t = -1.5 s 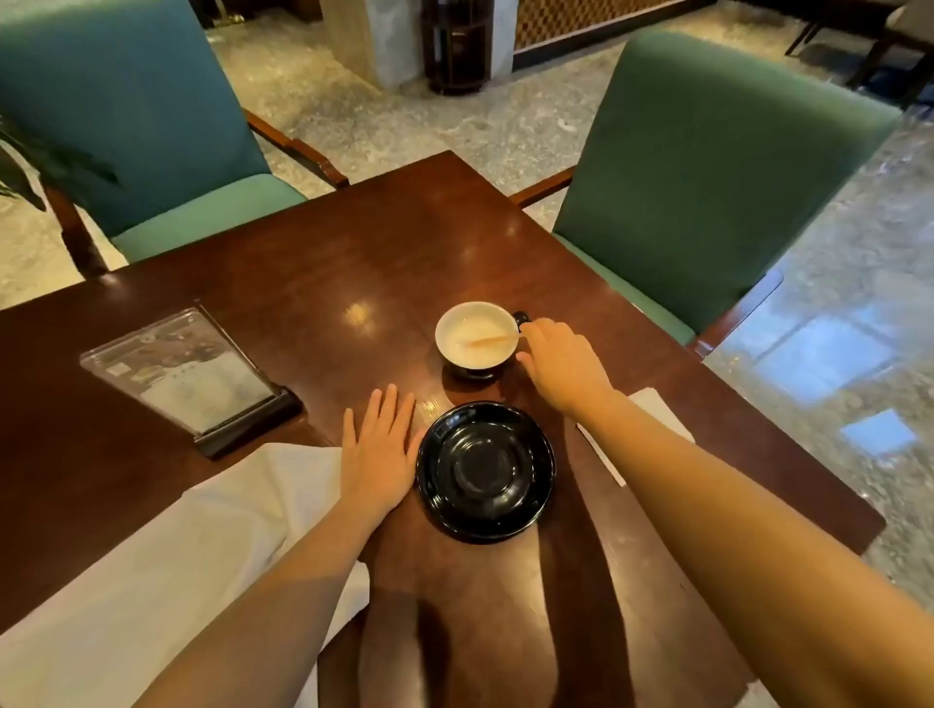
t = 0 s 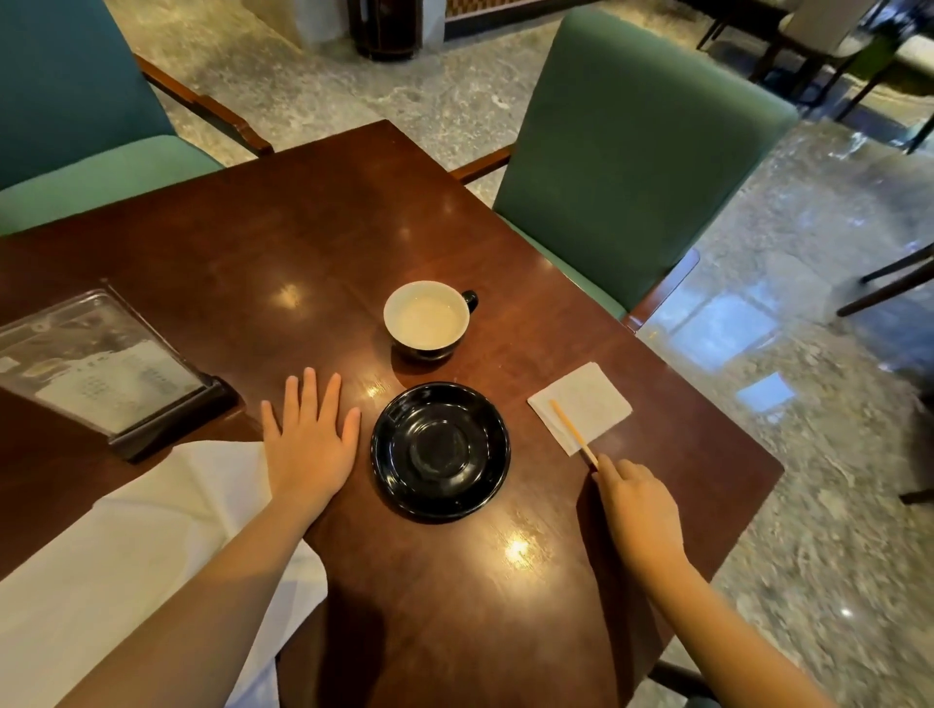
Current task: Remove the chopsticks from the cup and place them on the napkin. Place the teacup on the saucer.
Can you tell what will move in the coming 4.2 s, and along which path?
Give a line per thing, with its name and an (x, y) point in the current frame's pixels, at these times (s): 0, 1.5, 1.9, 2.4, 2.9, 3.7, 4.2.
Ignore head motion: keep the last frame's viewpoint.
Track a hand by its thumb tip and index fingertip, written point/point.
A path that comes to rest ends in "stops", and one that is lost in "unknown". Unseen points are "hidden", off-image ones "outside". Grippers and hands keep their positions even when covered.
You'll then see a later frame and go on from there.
black and white teacup: (428, 320) (433, 317) (444, 325) (439, 426) (440, 441) (441, 432) (426, 464)
white cloth napkin: (139, 569) (139, 569) (139, 569) (139, 569) (139, 569) (139, 569) (99, 689)
left hand: (355, 407)/(331, 372) (354, 406)/(329, 374) (353, 406)/(331, 373) (352, 408)/(331, 374) (353, 408)/(332, 374) (346, 410)/(320, 364) (231, 478)/(240, 467)
right hand: (598, 494)/(603, 485) (473, 307)/(484, 328) (492, 314)/(503, 341) (485, 392)/(502, 409) (485, 407)/(504, 422) (486, 381)/(484, 400) (323, 423)/(314, 401)

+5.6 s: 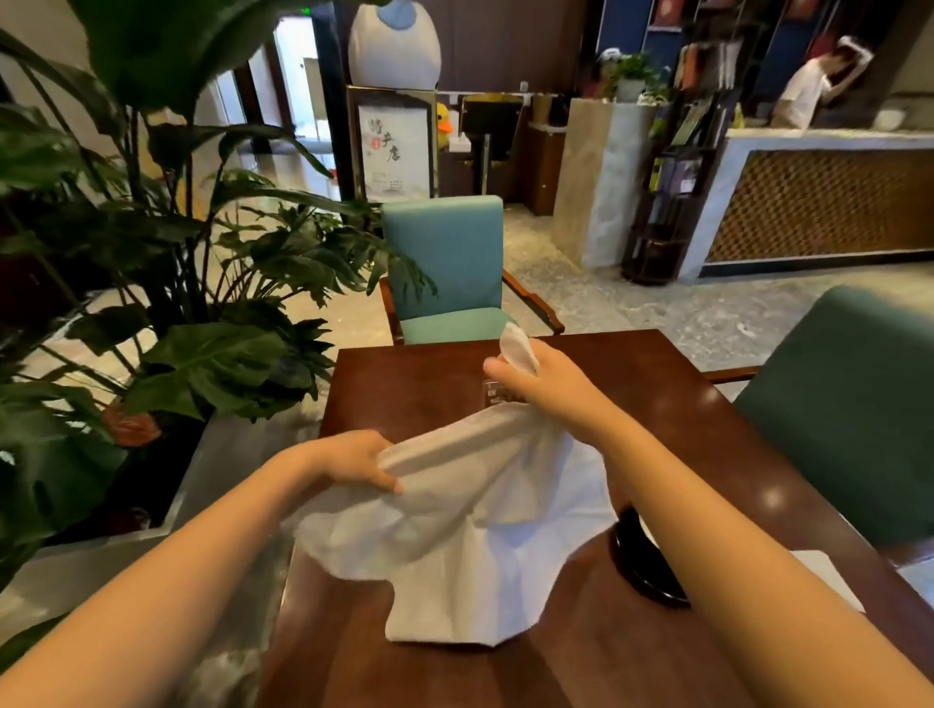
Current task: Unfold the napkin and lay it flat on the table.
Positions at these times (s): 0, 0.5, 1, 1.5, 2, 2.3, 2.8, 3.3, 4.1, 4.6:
white cloth napkin: (467, 518) (468, 473) (458, 458) (484, 623) (477, 613) (466, 613) (466, 605) (471, 610) (475, 619) (478, 628)
left hand: (404, 490)/(398, 483) (279, 377)/(292, 374) (275, 320)/(304, 340) (242, 393)/(268, 429) (332, 473)/(330, 477) (396, 501)/(380, 481) (418, 529)/(401, 503) (394, 616)/(376, 587) outside outside
right hand: (484, 356)/(492, 357) (595, 305)/(574, 325) (578, 325)/(554, 336) (600, 402)/(589, 416) (582, 441)/(584, 466) (506, 485)/(515, 469) (491, 513)/(496, 486) (441, 600)/(442, 588) (515, 704)/(509, 657) outside/(520, 703)

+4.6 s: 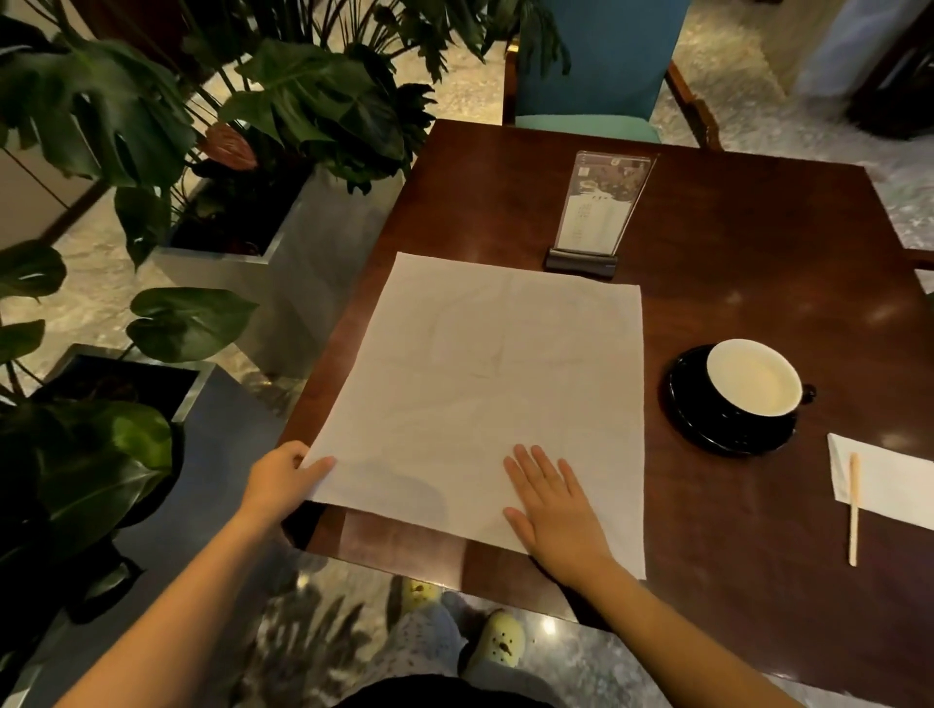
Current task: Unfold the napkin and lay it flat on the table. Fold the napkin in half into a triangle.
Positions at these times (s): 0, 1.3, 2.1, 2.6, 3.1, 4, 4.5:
white cloth napkin: (493, 397) (473, 362) (446, 363) (476, 366) (473, 351) (467, 361) (462, 374)
left hand: (331, 455)/(317, 471) (468, 345)/(468, 345) (389, 285)/(392, 289) (421, 268)/(420, 275) (455, 248)/(460, 265) (434, 252)/(437, 264) (423, 269)/(427, 263)
right hand: (510, 500)/(514, 465) (483, 291)/(483, 299) (403, 254)/(407, 256) (429, 268)/(437, 278) (472, 257)/(481, 255) (575, 332)/(587, 339) (599, 321)/(598, 319)

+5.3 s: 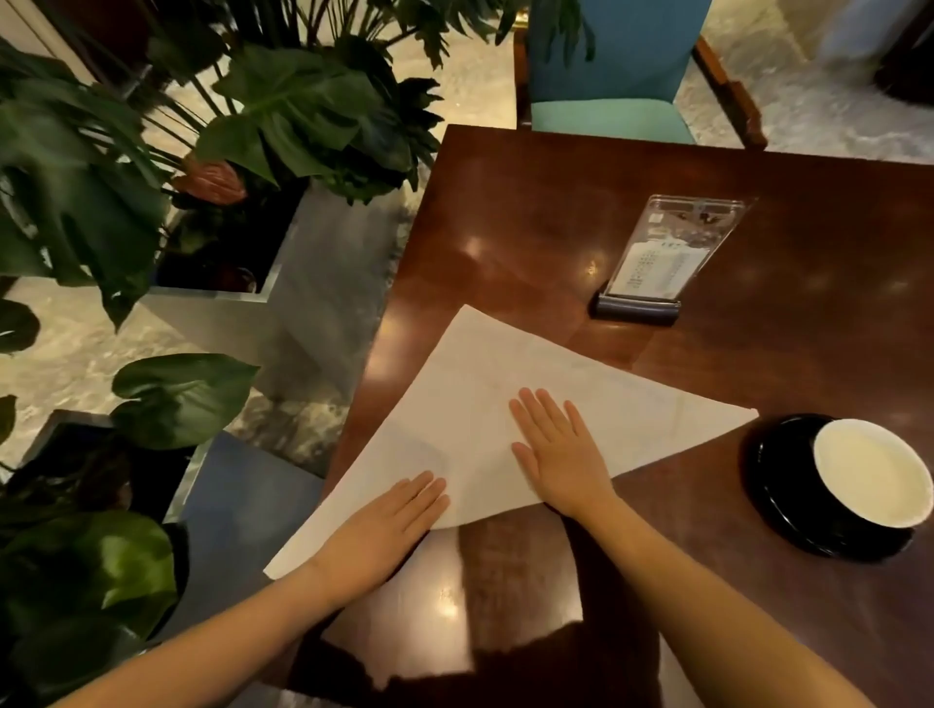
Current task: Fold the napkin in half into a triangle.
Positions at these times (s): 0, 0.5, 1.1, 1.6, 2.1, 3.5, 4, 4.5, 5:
white cloth napkin: (489, 431) (498, 425) (521, 432) (550, 416) (573, 423) (580, 421) (578, 419) (549, 410) (528, 420)
left hand: (409, 533)/(442, 484) (348, 579)/(402, 522) (349, 495)/(377, 500) (416, 357)/(413, 372) (495, 337)/(487, 350) (511, 413)/(507, 372) (540, 421)/(533, 388) (499, 416)/(509, 371) (487, 498)/(478, 488)
right hand: (516, 438)/(517, 397) (470, 511)/(473, 475) (511, 522)/(497, 461) (538, 504)/(539, 504) (570, 493)/(571, 506) (529, 498)/(545, 459) (552, 519)/(562, 482) (471, 544)/(475, 509) (558, 546)/(554, 498)

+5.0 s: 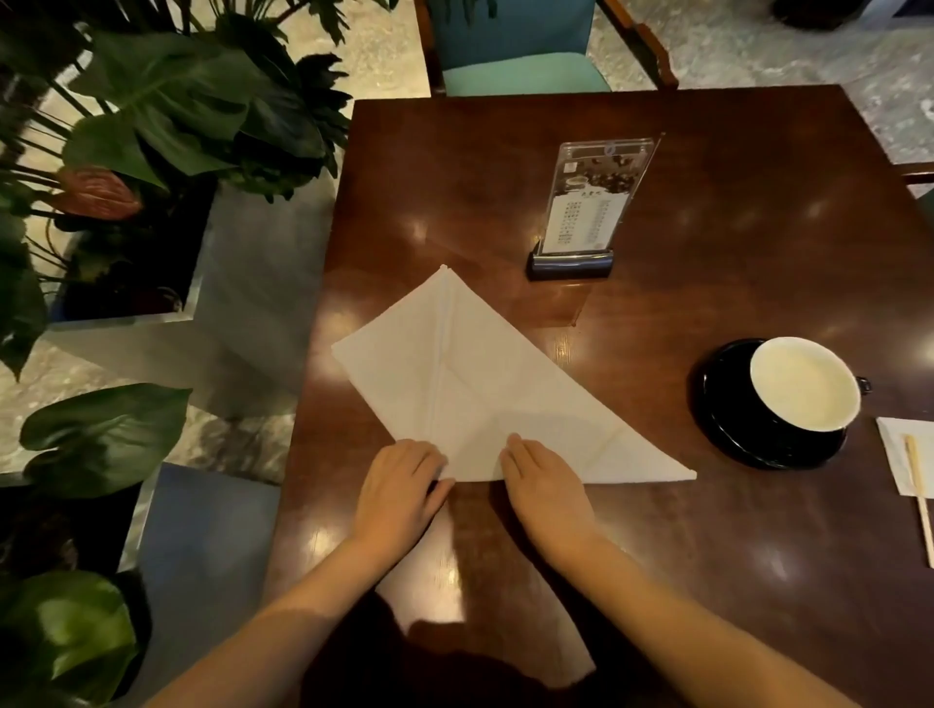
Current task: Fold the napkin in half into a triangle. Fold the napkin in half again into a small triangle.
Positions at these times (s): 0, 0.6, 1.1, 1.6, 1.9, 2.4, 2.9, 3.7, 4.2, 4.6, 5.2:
white cloth napkin: (482, 394) (440, 400) (429, 390) (415, 369) (407, 371) (407, 366) (409, 378) (411, 372) (445, 402) (454, 417) (455, 367)
left hand: (451, 479)/(440, 471) (374, 480)/(385, 472) (367, 482)/(360, 474) (365, 459)/(362, 477) (358, 459)/(358, 479) (386, 421)/(373, 402) (387, 425)/(374, 404) (386, 420)/(372, 406) (437, 456)/(435, 435) (353, 402)/(351, 408) (343, 359)/(346, 359)
right hand: (531, 511)/(519, 466) (566, 503)/(559, 497) (545, 371)/(539, 367) (462, 291)/(467, 303) (449, 294)/(456, 306) (382, 402)/(373, 380) (403, 301)/(398, 270) (455, 349)/(457, 311) (533, 386)/(540, 387) (552, 406)/(555, 405) (564, 354)/(566, 352)

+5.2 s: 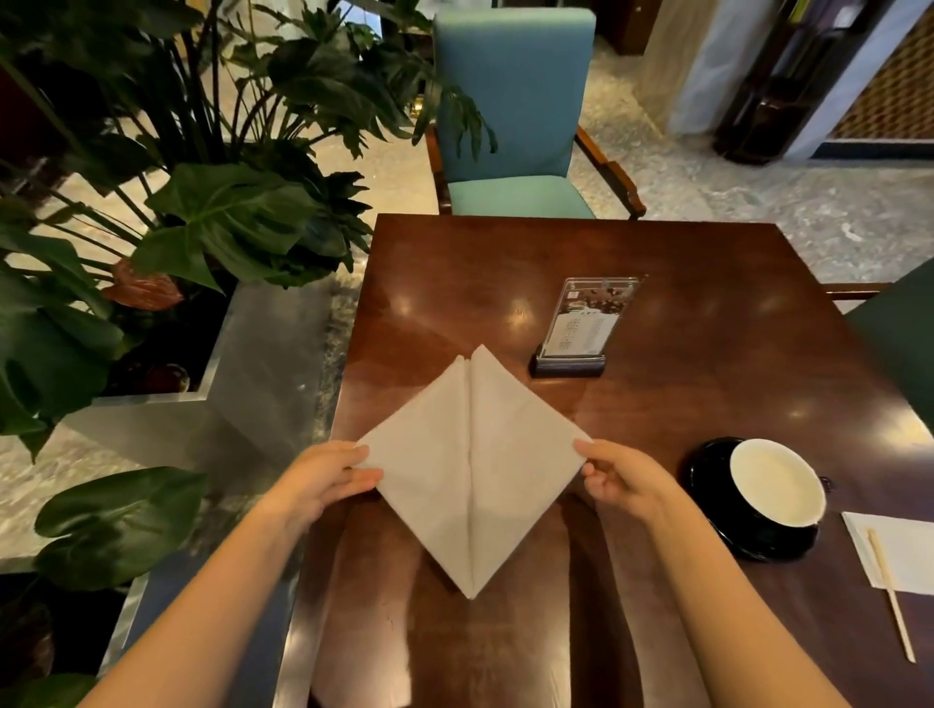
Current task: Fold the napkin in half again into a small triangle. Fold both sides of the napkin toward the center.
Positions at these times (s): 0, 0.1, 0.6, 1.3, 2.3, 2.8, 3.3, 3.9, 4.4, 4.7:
white cloth napkin: (471, 460) (474, 434) (477, 414) (472, 499) (469, 497) (466, 493) stops
left hand: (368, 450)/(371, 451) (367, 422)/(372, 424) (370, 444)/(372, 448) (439, 469)/(440, 464) (436, 470)/(427, 467) (411, 485)/(409, 484) (471, 535)/(472, 491) (463, 507)/(469, 488) (447, 459)/(471, 447) (437, 458)/(461, 449)
right hand: (569, 450)/(571, 448) (577, 427)/(587, 427) (577, 441)/(584, 452) (497, 457)/(498, 454) (464, 435)/(464, 440) (459, 421)/(465, 422) (490, 395)/(488, 393) (546, 479)/(556, 456) (559, 496)/(572, 491) (568, 494)/(570, 495)

